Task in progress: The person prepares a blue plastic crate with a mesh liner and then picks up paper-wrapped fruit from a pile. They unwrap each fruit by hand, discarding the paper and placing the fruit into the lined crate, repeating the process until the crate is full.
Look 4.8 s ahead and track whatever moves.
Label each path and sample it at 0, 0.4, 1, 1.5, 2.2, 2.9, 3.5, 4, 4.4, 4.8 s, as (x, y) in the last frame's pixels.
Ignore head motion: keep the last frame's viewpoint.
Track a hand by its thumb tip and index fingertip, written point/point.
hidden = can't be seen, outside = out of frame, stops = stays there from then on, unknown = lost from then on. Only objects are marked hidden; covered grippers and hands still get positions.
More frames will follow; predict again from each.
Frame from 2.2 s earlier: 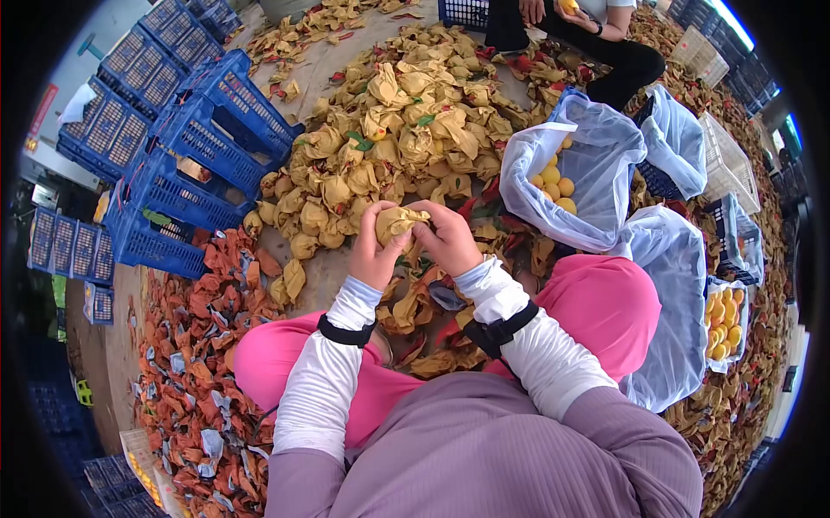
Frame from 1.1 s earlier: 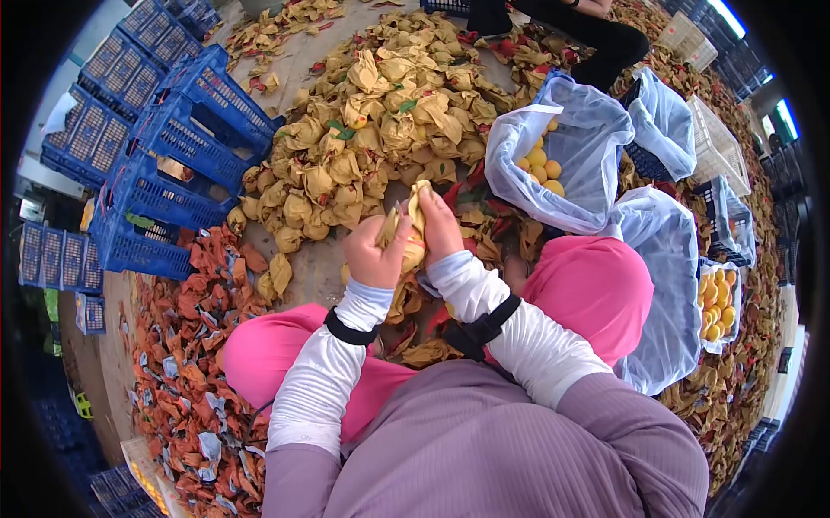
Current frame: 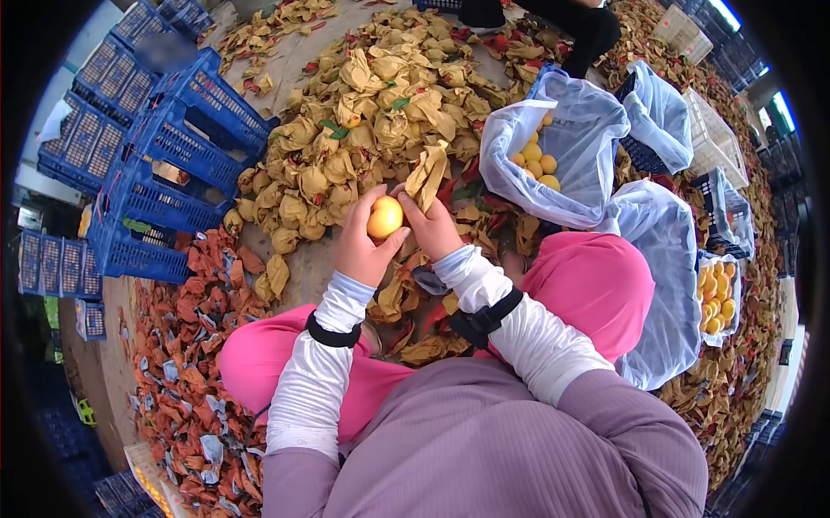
yellow-red peach: (384, 218) (356, 215) (705, 103) (664, 224) hidden hidden hidden hidden hidden hidden
yellow-red peach: hidden hidden hidden hidden hidden hidden hidden hidden (426, 175) (419, 159)
tan paper fruit wrapper: hidden hidden hidden hidden (318, 212) (375, 173) (443, 169) (423, 163) (437, 181) (410, 164)
left hand: (402, 225)/(380, 192) (333, 201)/(364, 203) (403, 163)/(424, 176) (358, 164)/(371, 180) (328, 214)/(318, 217) (391, 180)/(367, 177) (470, 188)/(425, 145) (439, 172)/(413, 159) (433, 174)/(420, 153) (432, 178)/(409, 159)
right hand: (401, 197)/(397, 190) (396, 237)/(396, 186) (721, 93)/(698, 92) (678, 223)/(663, 213) (548, 183)/(549, 180) (481, 140)/(477, 137) (449, 153)/(444, 143) (427, 155)/(430, 148) (426, 156)/(425, 156) (419, 163)/(413, 146)

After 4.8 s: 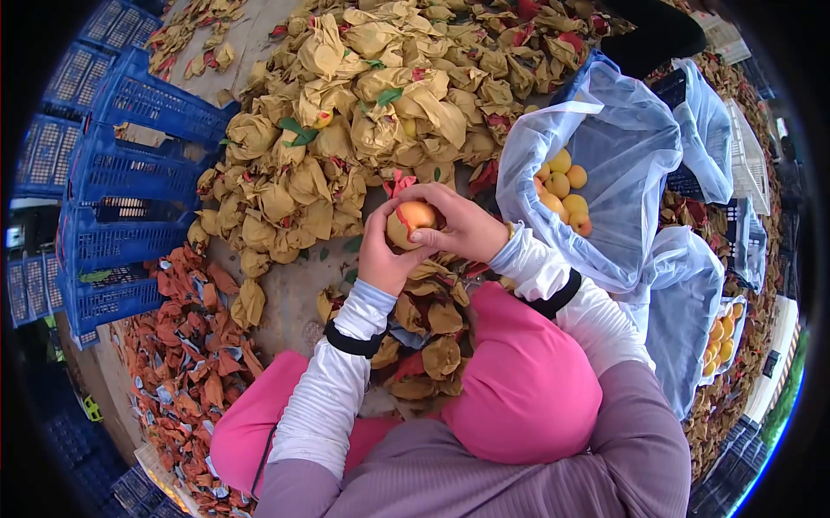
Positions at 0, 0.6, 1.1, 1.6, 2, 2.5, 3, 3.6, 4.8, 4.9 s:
yellow-red peach: (415, 218) (577, 154) hidden hidden hidden hidden hidden hidden hidden hidden
yellow peach: hidden hidden hidden hidden hidden (420, 197) (418, 215) (683, 282) hidden hidden
tan paper fruit wrapper: hidden hidden (269, 202) (377, 194) (401, 184) (388, 197) (378, 192) (455, 233) hidden hidden
left hand: (434, 243)/(400, 207) (364, 257)/(347, 219) (289, 209)/(257, 189) (368, 204)/(361, 179) (403, 190)/(381, 164) (361, 183)/(372, 188) (344, 181)/(372, 197) (380, 179)/(383, 182) (342, 216)/(314, 206) (357, 227)/(322, 215)
right hand: (416, 239)/(407, 201) (564, 159)/(572, 139) (561, 185)/(566, 168) (403, 222)/(398, 169) (422, 209)/(409, 175) (446, 174)/(433, 177) (457, 215)/(445, 191) (702, 293)/(686, 258) (403, 223)/(390, 183) (372, 238)/(359, 181)

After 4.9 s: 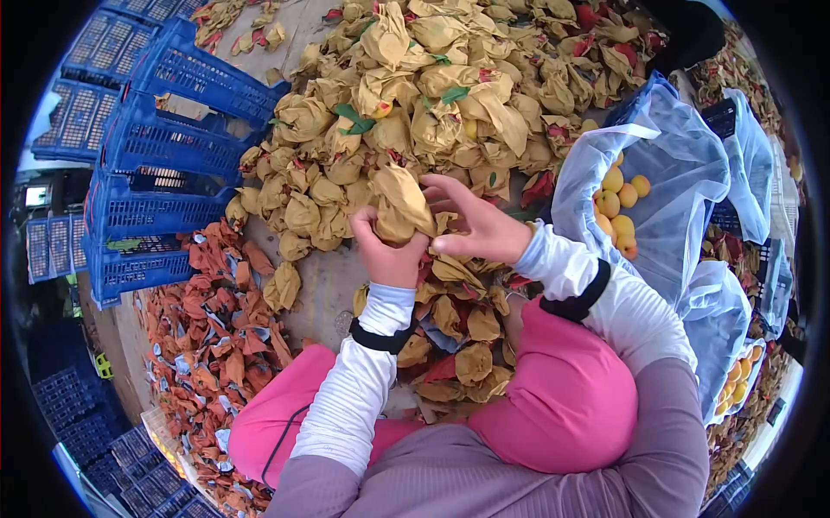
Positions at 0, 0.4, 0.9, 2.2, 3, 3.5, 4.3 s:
yellow-red peach: hidden hidden (487, 217) (734, 304) hidden hidden hidden
tan paper fruit wrapper: (399, 206) (431, 236) (515, 182) hidden hidden hidden hidden
tan paper fruit wrapper: hidden hidden hidden hidden (367, 202) (455, 226) (475, 191)
left hand: (416, 227)/(380, 211) (437, 243)/(411, 217) (418, 212)/(439, 234) (435, 207)/(456, 202) (374, 211)/(376, 218) (443, 271)/(438, 249) (482, 254)/(473, 240)
right hand: (435, 243)/(425, 181) (458, 224)/(438, 207) (519, 175)/(508, 182) (724, 301)/(746, 297) (655, 221)/(649, 213) (470, 207)/(448, 204) (519, 174)/(501, 177)

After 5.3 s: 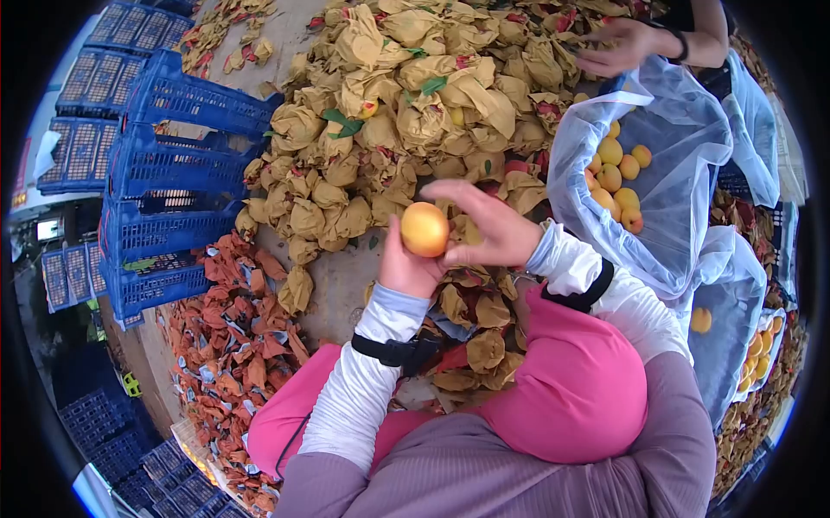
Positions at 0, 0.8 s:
yellow-red peach: (424, 229) (605, 182)
left hand: (389, 216)/(432, 211) (404, 209)/(374, 197)
right hand: (452, 249)/(437, 193) (601, 196)/(601, 165)

